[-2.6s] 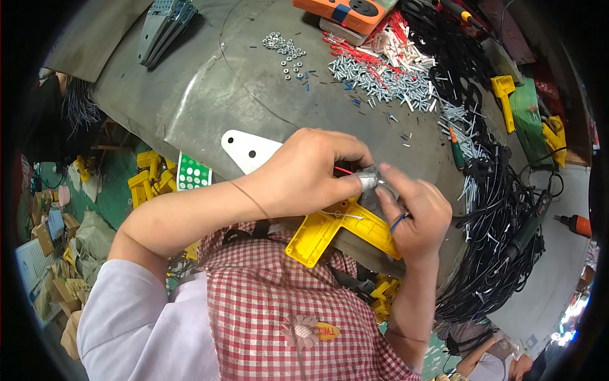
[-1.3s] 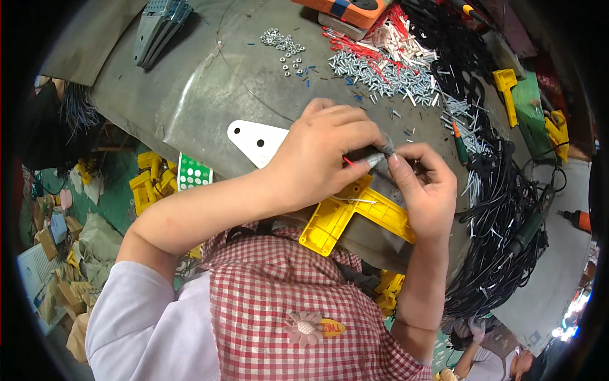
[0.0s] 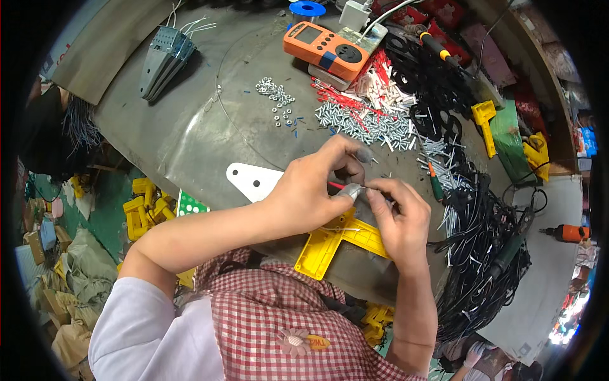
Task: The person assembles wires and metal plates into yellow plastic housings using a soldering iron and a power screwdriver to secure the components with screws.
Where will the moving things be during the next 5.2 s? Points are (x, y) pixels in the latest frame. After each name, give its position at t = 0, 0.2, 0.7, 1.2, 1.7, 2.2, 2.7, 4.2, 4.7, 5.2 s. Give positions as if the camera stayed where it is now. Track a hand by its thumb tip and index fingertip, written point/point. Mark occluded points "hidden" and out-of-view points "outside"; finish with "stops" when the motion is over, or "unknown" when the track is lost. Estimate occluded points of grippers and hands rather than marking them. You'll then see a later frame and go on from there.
black power cord with colored leads: (392, 202) (383, 198) (390, 182) (387, 209) (387, 209) (387, 209) (387, 209) (392, 218) (394, 224) hidden
left hand: (351, 195)/(358, 160) (347, 196)/(358, 164) (319, 205)/(345, 179) (328, 206)/(348, 188) (329, 203)/(345, 193) (339, 222)/(349, 208) (341, 222)/(345, 206) (347, 215)/(356, 197) (346, 208)/(371, 196) (350, 213)/(375, 200)
right hand: (368, 193)/(371, 179) (362, 198)/(359, 196) (371, 180)/(380, 163) (364, 216)/(371, 211) (350, 240)/(350, 233) (369, 225)/(371, 220) (370, 219)/(373, 203) (367, 213)/(370, 211) (377, 215)/(380, 210) (366, 210)/(365, 200)

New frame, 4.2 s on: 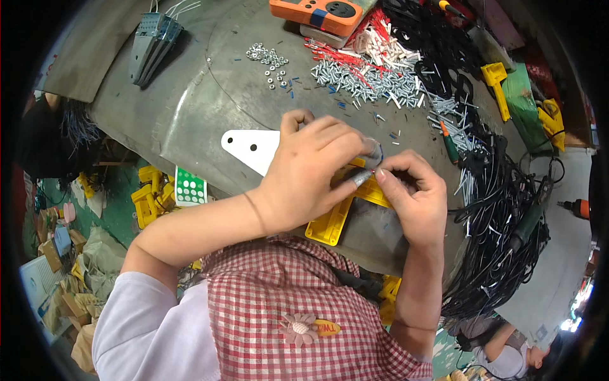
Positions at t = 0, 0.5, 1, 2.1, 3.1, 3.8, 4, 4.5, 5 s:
black and yellow soldering iron: (444, 6) (444, 6) (444, 6) (449, 13) (460, 92) (460, 90) (460, 89) (458, 93) (447, 90)
thin solder wire: (230, 99) (230, 99) (230, 99) (305, 96) (295, 103) (298, 99) (299, 101) (301, 117) (303, 120)
black power cord with colored leads: (404, 178) (407, 185) hidden (432, 207) stops
left hand: (354, 177)/(363, 155) (354, 169)/(380, 152) (358, 174)/(384, 155) (284, 112)/(295, 93) (276, 111)/(271, 92) (284, 113)/(281, 96) (287, 114)/(283, 97) (287, 132)/(282, 111) (288, 132)/(285, 112)
right hand: (377, 173)/(380, 172) (389, 176)/(391, 171) (375, 170)/(375, 161) (423, 21)/(442, 19) (491, 72)/(477, 71) (488, 70)/(475, 74) (489, 66)/(476, 75) (479, 66)/(466, 67) (471, 61)/(456, 68)

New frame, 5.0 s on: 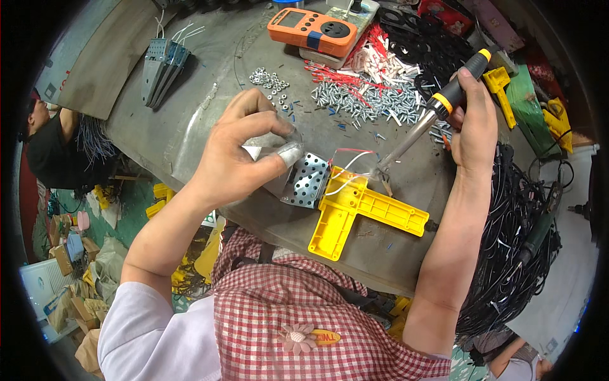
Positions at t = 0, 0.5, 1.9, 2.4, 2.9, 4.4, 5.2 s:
yellow housing with metal plate: (338, 188) (338, 188) (338, 188) (338, 188) (338, 188) (322, 185) (318, 186)
black and yellow soldering iron: (441, 104) (445, 105) (432, 14) stops
thin solder wire: (301, 145) (305, 145) (202, 124) stops
green and orange screwdriver: (447, 148) (447, 148) (447, 148) (447, 148) (447, 148) (450, 155) (451, 252)
black power cord with colored leads: (431, 226) (431, 226) (419, 210) (383, 201) (383, 203) (406, 222) (406, 222)
left hand: (286, 157)/(283, 137) (290, 154)/(286, 137) (373, 222)/(390, 201) (326, 195)/(329, 172) (330, 190)/(336, 175) (316, 211)/(323, 201) (309, 230)/(330, 208)
right hand: (466, 70)/(452, 79) (468, 74)/(455, 79) (407, 215)/(418, 205) (366, 198)/(367, 186) (368, 194)/(367, 186) (449, 165)/(456, 148) (512, 230)/(449, 252)

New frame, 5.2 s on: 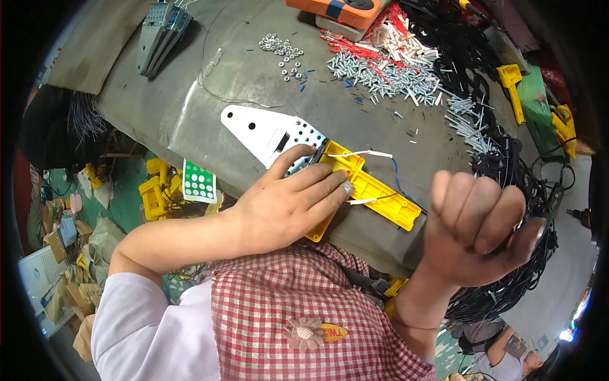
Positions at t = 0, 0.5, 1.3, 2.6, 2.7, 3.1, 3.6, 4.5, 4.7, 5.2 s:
yellow housing with metal plate: (333, 160) (339, 158) (341, 164) (334, 159) (332, 159) (330, 153) (326, 156) (328, 159) (326, 160) (305, 173)
yellow housing cover: (511, 87) (511, 87) (511, 87) (511, 87) (511, 87) (511, 87) (503, 90) (461, 232) (458, 233) (337, 188)
green and orange screwdriver: (485, 240) (421, 190) (535, 200) (464, 80) stops
black power cord with colored leads: (419, 209) (419, 209) (419, 209) (437, 211) (435, 209) (444, 203) (417, 190) stops
left hand: (321, 207)/(345, 185) (329, 211)/(350, 191) (367, 196)/(372, 124) (321, 230)/(343, 202) (314, 227)/(327, 202) (307, 226)/(320, 203) (310, 226)/(322, 196) (307, 236)/(327, 194) (304, 228)/(322, 195) (340, 197)/(357, 133)
right hand: (537, 224)/(479, 240) (466, 147)/(412, 178) (538, 190)/(531, 185) (365, 197)/(369, 186) (360, 195)/(364, 181) (355, 185)/(343, 166) (511, 104)/(515, 94) (416, 211)/(427, 175) (416, 203)/(421, 174) (367, 195)/(376, 161)

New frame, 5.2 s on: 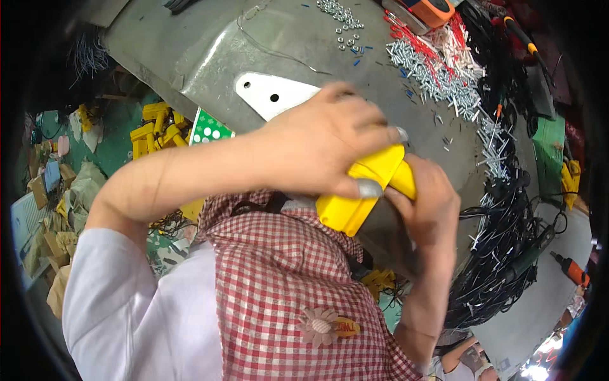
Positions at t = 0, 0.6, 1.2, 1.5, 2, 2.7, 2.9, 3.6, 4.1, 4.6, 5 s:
yellow housing with metal plate: (347, 157) (359, 115) (361, 132) (361, 132) (361, 132) (361, 132) (361, 132) (361, 132) (361, 132) (350, 126) (352, 128)
yellow housing cover: (371, 179) (427, 171) (387, 159) (387, 159) (387, 159) (387, 159) (387, 159) (387, 159) (387, 159) (371, 147) (367, 150)
short silver screw: hidden hidden (446, 107) (449, 138) (370, 220) hidden hidden hidden hidden hidden hidden
left hand: (369, 188)/(405, 129) (389, 172)/(404, 141) (402, 93)/(414, 86) (397, 80)/(413, 73) (404, 96)/(419, 97) (312, 217)/(336, 203) (310, 217)/(337, 206) (380, 65)/(391, 52) (429, 177)/(443, 169) (406, 190)/(421, 174) (409, 195)/(428, 169)
right hand: (386, 189)/(405, 159) (439, 130)/(438, 112) (447, 112)/(453, 107) (450, 142)/(451, 139) (370, 228)/(374, 218) (433, 150)/(430, 131) (409, 118)/(413, 83) (438, 113)/(442, 108) (418, 201)/(430, 191) (439, 195)/(444, 187) (485, 156)/(491, 150)

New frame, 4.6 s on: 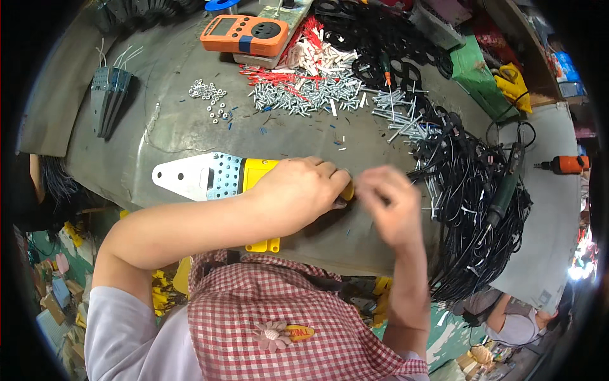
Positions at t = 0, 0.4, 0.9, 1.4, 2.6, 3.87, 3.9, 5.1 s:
yellow housing with metal plate: (247, 178) (252, 178) (250, 198) (250, 204) (262, 173) (273, 180) (273, 180) (289, 161)
yellow housing cover: (268, 186) (274, 188) (274, 195) (272, 201) (295, 206) (300, 200) (300, 200) (323, 216)
dark green power screwdriver: (503, 196) (503, 196) (503, 196) (503, 196) (481, 204) (456, 245) (456, 242) (372, 303)
long silver screw: hidden (390, 124) (315, 226) (288, 204) hidden hidden hidden hidden
left hand: (328, 203)/(334, 182) (332, 206)/(339, 175) (314, 157)/(324, 139) (287, 171)/(314, 156) (324, 216)/(338, 186) (329, 211)/(333, 195) (329, 211)/(333, 195) (351, 188)/(351, 172)
right hand: (362, 191)/(364, 182) (400, 129)/(402, 119) (324, 229)/(328, 221) (304, 217)/(303, 204) (485, 215)/(487, 157) (420, 269)/(480, 176) (415, 268)/(473, 177) (319, 321)/(411, 201)

